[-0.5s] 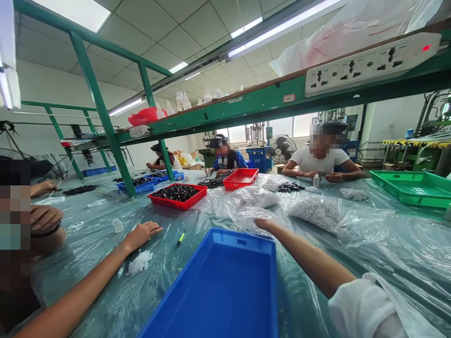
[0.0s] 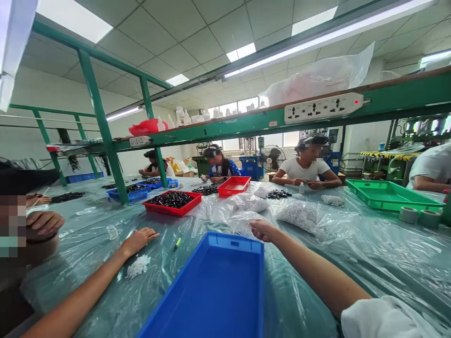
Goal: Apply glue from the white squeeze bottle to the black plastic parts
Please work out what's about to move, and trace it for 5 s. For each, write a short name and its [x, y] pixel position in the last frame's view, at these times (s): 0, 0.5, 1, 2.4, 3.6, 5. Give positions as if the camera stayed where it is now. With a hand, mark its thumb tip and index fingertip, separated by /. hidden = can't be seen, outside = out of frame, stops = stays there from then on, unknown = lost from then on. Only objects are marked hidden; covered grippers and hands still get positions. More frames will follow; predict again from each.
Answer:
handful of tiny white plastic pieces: hidden [334, 291] hidden outside stops

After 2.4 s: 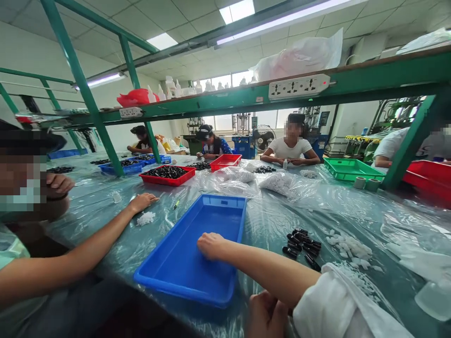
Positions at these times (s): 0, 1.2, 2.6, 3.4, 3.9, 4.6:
white squeeze glue bottle: [434, 300] [434, 300] [426, 281] [424, 286] stops
black plastic shell: hidden [367, 262] [395, 301] [401, 306] stops
left hand: [290, 294]/[296, 315] [371, 249]/[356, 259] [426, 319]/[396, 307] [431, 328]/[404, 314] [431, 330]/[406, 318] [436, 329]/[405, 317]
right hand: [201, 255]/[203, 254] outside outside/[409, 259] [439, 279]/[407, 266] [443, 284]/[409, 268] [443, 285]/[410, 268]

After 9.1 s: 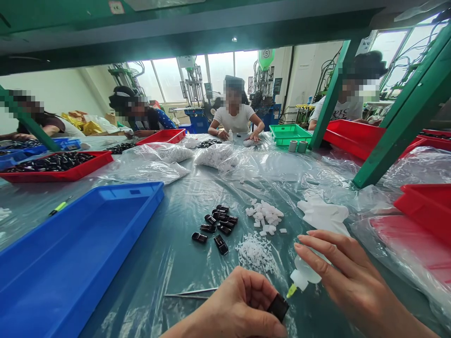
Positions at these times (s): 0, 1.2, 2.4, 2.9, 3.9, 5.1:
white squeeze glue bottle: [307, 269] [307, 268] [308, 243] stops
black plastic shell: [278, 308] [280, 309] [271, 296] [265, 280] [263, 276] [267, 281]
left hand: [292, 337]/[282, 316] outside/[285, 319] [284, 315]/[284, 299] [276, 276]/[273, 280] [257, 245]/[268, 272] [262, 252]/[272, 277]
right hand: [321, 262]/[296, 250] [322, 266]/[297, 250] [297, 248]/[295, 234] [304, 238]/[310, 211] [290, 247]/[267, 229] [283, 246]/[276, 252]

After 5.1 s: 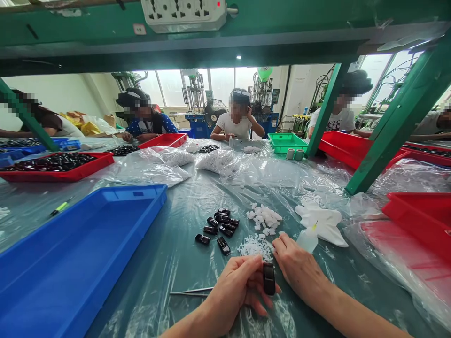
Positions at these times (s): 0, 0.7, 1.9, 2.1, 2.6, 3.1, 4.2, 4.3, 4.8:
black plastic shell: [268, 278] [269, 280] [271, 287] [270, 286] [257, 263] [262, 269] [272, 286] stops
left hand: [264, 251]/[273, 275] [280, 280]/[276, 280] [279, 300]/[275, 302] [280, 299]/[273, 299] [258, 248]/[262, 266] [259, 250]/[265, 271] [280, 298]/[278, 298] [278, 299]/[276, 301] [277, 299]/[274, 297]
right hand: [283, 249]/[275, 254] [280, 252]/[268, 251] [274, 285]/[268, 286] [278, 292]/[269, 288] [281, 264]/[272, 272] [278, 266]/[276, 278] [274, 273]/[278, 287] [274, 273]/[278, 287] [278, 273]/[277, 286]

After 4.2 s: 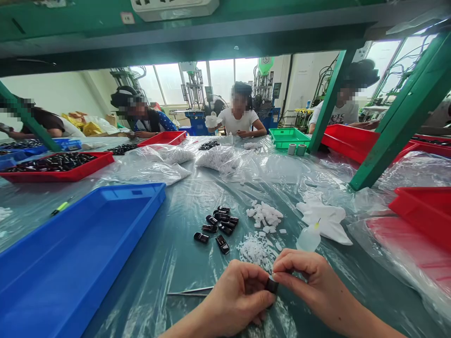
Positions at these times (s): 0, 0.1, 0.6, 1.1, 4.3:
left hand: [279, 298]/[278, 298] [278, 300]/[276, 301] [277, 300]/[273, 297] [276, 290]/[277, 291] [268, 263]/[271, 270]
right hand: [273, 273]/[278, 288] [274, 273]/[278, 287] [277, 273]/[276, 287] [275, 276]/[266, 276] unknown

